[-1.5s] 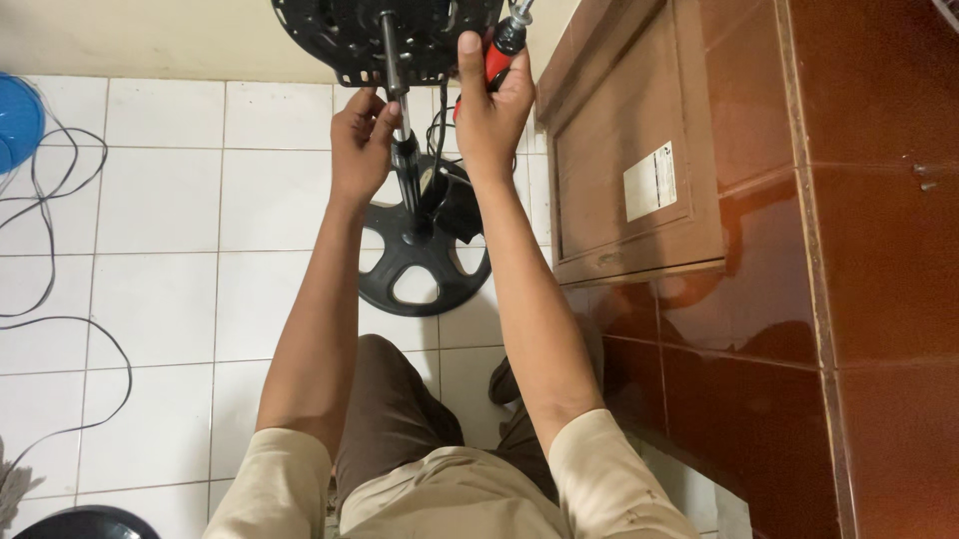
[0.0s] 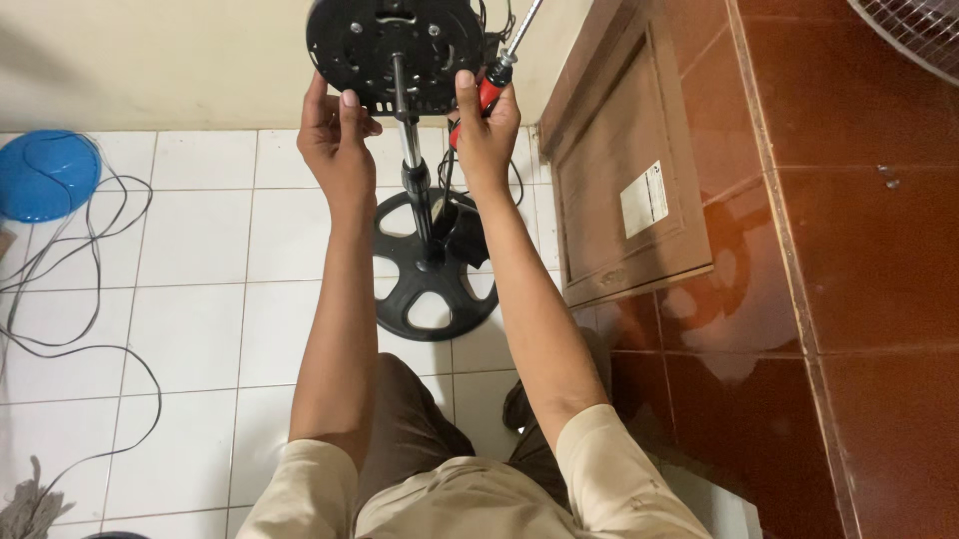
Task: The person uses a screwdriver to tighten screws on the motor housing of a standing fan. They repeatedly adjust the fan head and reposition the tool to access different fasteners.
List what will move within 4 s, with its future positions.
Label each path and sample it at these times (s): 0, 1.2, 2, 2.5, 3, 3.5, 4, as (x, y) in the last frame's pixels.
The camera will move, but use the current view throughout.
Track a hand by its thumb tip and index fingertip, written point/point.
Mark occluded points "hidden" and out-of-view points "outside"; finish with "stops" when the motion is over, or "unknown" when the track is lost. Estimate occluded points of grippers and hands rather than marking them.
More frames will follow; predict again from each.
red and black screwdriver: (496, 78) (501, 84) (482, 95) (431, 222) (440, 258) (471, 276) (487, 285)
standing fan motor head with black plate: (396, 42) (412, 54) (402, 55) (402, 96) stops
small silver screw: hidden hidden hidden hidden (379, 186) (398, 215) (420, 222)
left hand: (351, 93)/(332, 61) (362, 91)/(362, 71) (349, 94)/(346, 80) (351, 145)/(364, 139) (370, 176)/(374, 158) (390, 209)/(395, 202) (407, 213)/(416, 213)
right hand: (464, 77)/(465, 83) (474, 76)/(471, 82) (457, 94)/(457, 87) (424, 236)/(431, 225) (436, 275)/(440, 259) (463, 292)/(468, 269) (480, 303)/(487, 275)

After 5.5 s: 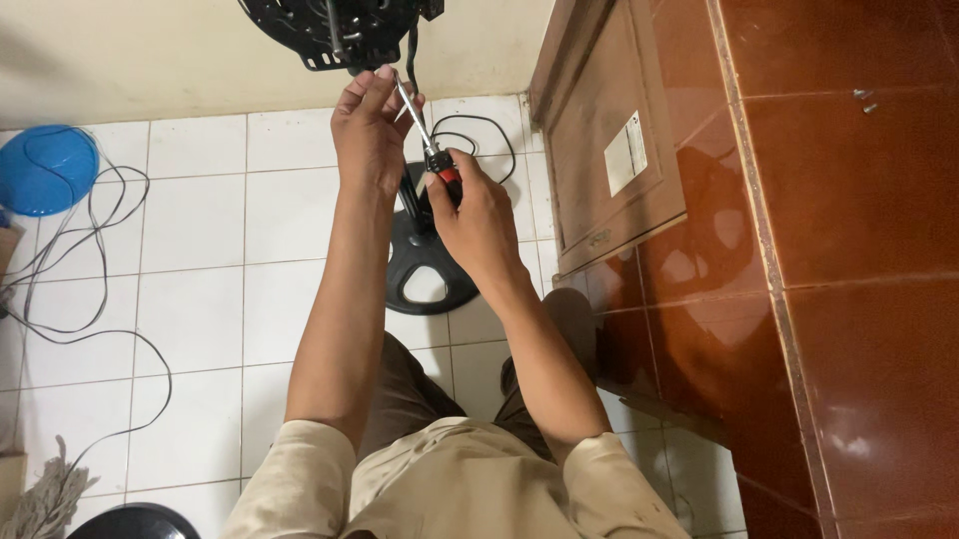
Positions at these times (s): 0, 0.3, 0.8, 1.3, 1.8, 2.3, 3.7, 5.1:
red and black screwdriver: (439, 162) (426, 142) (424, 135) (423, 132) (429, 127) (428, 128) (416, 102) (417, 10)
standing fan motor head with black plate: (333, 15) (333, 15) (333, 15) (333, 15) (333, 15) (338, 20) outside outside
small silver screw: (396, 75) (380, 47) (382, 34) (376, 34) (382, 31) (382, 31) (369, 2) hidden
left hand: (385, 72)/(374, 76) (374, 53)/(363, 63) (375, 44)/(385, 54) (370, 42)/(393, 42) (322, 72)/(299, 78) (296, 20)/(284, 31) (288, 17)/(281, 38) outside
right hand: (428, 176)/(446, 152) (418, 163)/(432, 136) (416, 154)/(429, 128) (416, 149)/(429, 123) (419, 142)/(431, 126) (416, 141)/(431, 121) (394, 111)/(430, 95) outside/(405, 0)

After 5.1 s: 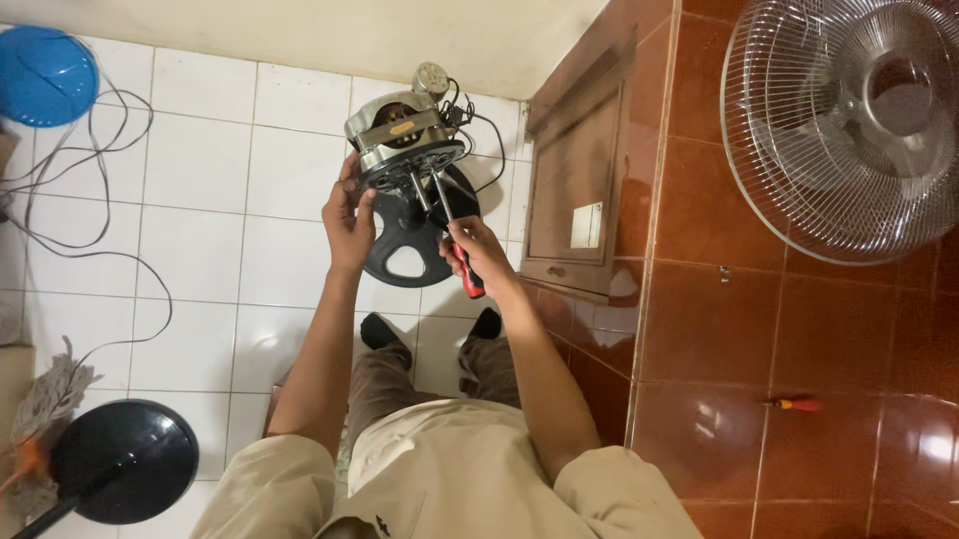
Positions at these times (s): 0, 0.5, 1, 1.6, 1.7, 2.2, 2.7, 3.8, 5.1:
red and black screwdriver: (458, 246) (456, 223) (448, 199) (442, 229) (445, 229) (437, 234) (439, 236) (454, 223) (452, 228)
standing fan motor head with black plate: (405, 141) (392, 136) (372, 129) (379, 138) (380, 138) (373, 142) (370, 141) (384, 142) (389, 140)
left hand: (372, 187)/(360, 186) (409, 183)/(415, 190) (402, 161)/(413, 168) (397, 176)/(403, 188) (399, 174)/(407, 188) (416, 184)/(407, 189) (410, 186)/(406, 186) (409, 170)/(421, 191) (415, 171)/(429, 177)
right hand: (453, 224)/(452, 230) (436, 218)/(451, 206) (440, 202)/(447, 189) (443, 207)/(428, 218) (445, 207)/(428, 218) (438, 208)/(424, 218) (435, 209)/(426, 220) (450, 238)/(460, 236) (464, 221)/(456, 236)

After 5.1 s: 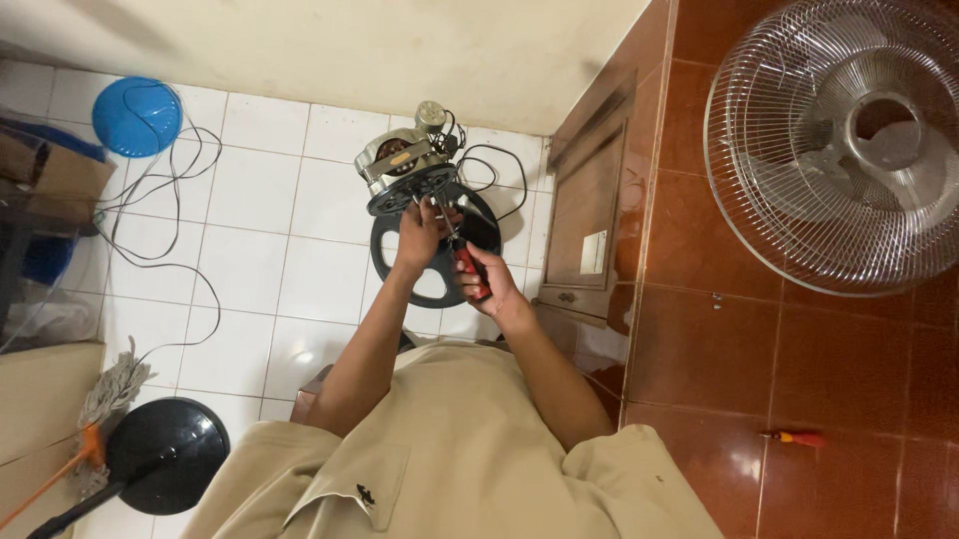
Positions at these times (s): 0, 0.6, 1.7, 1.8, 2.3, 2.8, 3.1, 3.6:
right hand: (471, 244)/(463, 257) (456, 250)/(467, 255) (466, 263)/(480, 246) (466, 260)/(477, 245) (486, 246)/(476, 254) (468, 267)/(482, 250) (472, 256)/(464, 258) (474, 244)/(469, 246)

